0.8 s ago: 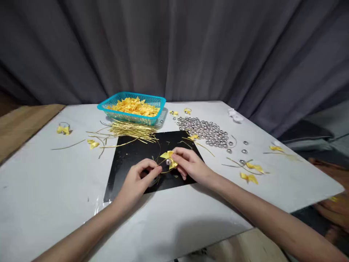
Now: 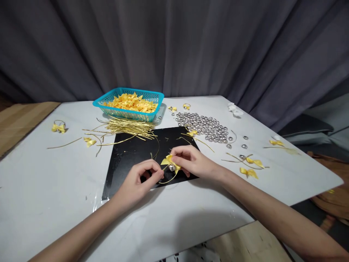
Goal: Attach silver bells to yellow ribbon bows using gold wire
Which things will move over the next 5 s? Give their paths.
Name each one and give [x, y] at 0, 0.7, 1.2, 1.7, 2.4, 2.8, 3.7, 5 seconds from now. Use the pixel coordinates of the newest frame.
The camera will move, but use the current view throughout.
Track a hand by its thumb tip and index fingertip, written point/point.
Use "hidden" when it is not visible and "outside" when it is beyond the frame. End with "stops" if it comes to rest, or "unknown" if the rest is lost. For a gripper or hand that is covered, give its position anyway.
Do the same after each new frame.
yellow ribbon bow with silver bell and gold loop: [171, 164] [167, 164] [169, 162] [165, 160] [151, 155] [161, 161] [161, 160] [163, 157]
left hand: [165, 171]/[160, 181] [164, 166]/[161, 174] [160, 171]/[157, 178] [156, 164]/[153, 159] [153, 153]/[150, 154] [158, 155]/[158, 158] [162, 161]/[155, 161] [164, 163]/[158, 156]
right hand: [169, 159]/[174, 165] [166, 159]/[170, 167] [167, 156]/[172, 162] [163, 156]/[169, 160] [162, 157]/[155, 153] [162, 157]/[163, 158] [159, 162]/[160, 161] [160, 157]/[165, 159]

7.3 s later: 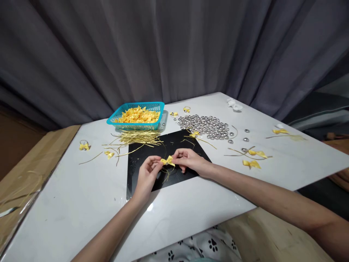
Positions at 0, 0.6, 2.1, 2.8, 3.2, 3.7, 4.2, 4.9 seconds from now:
yellow ribbon bow with silver bell and gold loop: [167, 161] [170, 165] [168, 162] [166, 149] [179, 110] [180, 112] [185, 112] [188, 115]
left hand: [165, 161]/[161, 160] [167, 163]/[163, 160] [172, 164]/[169, 163] [165, 148]/[164, 153] [185, 107]/[183, 106] [181, 111]/[180, 107] [186, 107]/[185, 105] [186, 114]/[184, 116]
right hand: [169, 162]/[174, 160] [170, 161]/[169, 158] [169, 162]/[171, 166] [170, 157]/[173, 163] [167, 172]/[167, 172] [163, 177]/[164, 175] [163, 179]/[163, 177] [196, 123]/[196, 126]

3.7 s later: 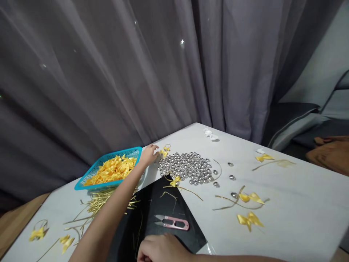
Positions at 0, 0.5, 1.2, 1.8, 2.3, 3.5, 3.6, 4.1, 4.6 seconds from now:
yellow ribbon bow with silver bell and gold loop: [159, 154] [164, 152] [160, 163] [157, 174] [159, 196] [156, 204] [159, 206] [156, 202] [154, 205]
left hand: [160, 152]/[159, 148] [164, 147]/[164, 145] [157, 163]/[156, 164] [154, 176]/[152, 175] [158, 185]/[161, 186] [155, 202]/[156, 195] [156, 204]/[159, 197] [157, 191]/[159, 198] [156, 199]/[158, 199]
right hand: outside outside [163, 177]/[168, 176] [165, 180]/[164, 184] [162, 179]/[163, 187] [155, 186]/[157, 191] [156, 187]/[158, 192] [159, 189]/[163, 194] [158, 189]/[162, 186]

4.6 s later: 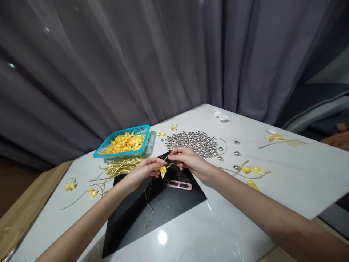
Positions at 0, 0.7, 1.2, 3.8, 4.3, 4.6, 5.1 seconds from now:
yellow ribbon bow with silver bell and gold loop: [162, 171] [157, 153] [159, 140] [166, 132] stops
left hand: [166, 165]/[167, 166] [159, 143]/[159, 149] [158, 132]/[160, 135] unknown

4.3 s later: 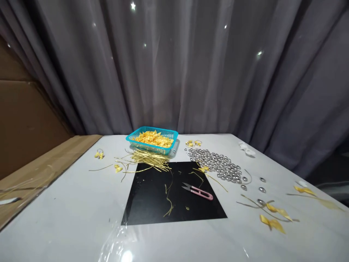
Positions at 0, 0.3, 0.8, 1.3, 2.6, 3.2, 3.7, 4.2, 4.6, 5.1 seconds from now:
thin gold wire offcut: [170, 202] [170, 202] [170, 202] [170, 202] [170, 202] [170, 202] [170, 202] [170, 202] [164, 206] [164, 211]

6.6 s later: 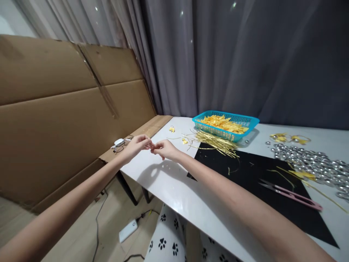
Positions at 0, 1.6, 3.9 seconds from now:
thin gold wire offcut: [152, 148] [144, 136] [151, 134]
left hand: [153, 141]/[152, 144] [176, 135]/[178, 137] unknown
right hand: [152, 151]/[150, 152] [143, 134]/[145, 134] [151, 131]/[152, 132]

